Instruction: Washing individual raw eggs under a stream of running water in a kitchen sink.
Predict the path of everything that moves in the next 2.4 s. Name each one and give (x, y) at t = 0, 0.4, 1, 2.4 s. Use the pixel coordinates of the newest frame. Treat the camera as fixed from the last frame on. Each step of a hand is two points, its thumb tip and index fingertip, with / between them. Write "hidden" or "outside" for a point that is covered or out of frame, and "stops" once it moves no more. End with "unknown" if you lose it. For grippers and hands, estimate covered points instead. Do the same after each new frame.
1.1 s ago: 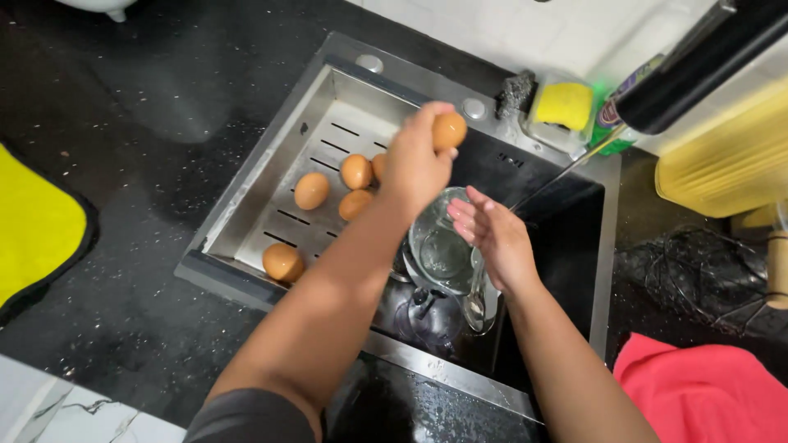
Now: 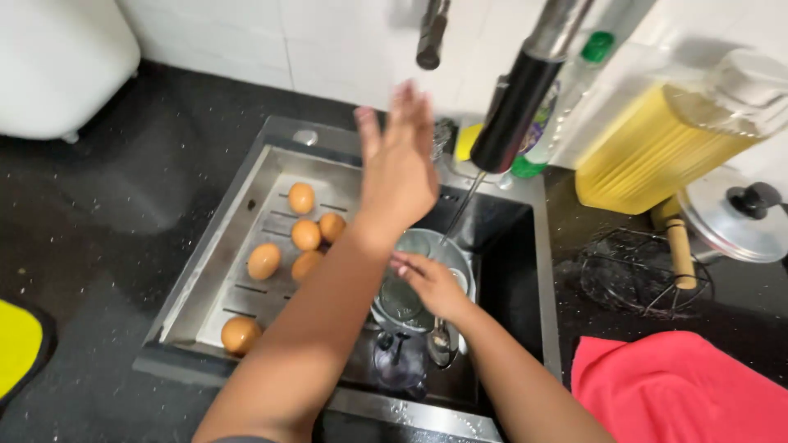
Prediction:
metal faucet lever: (431, 37) (431, 37) (448, 24) hidden
left hand: (420, 161)/(414, 104) (419, 90)/(423, 39) (435, 77)/(434, 10) (359, 419)/(361, 372)
right hand: (404, 269)/(395, 253) (402, 280)/(396, 258) (405, 286)/(397, 266) outside/(513, 420)

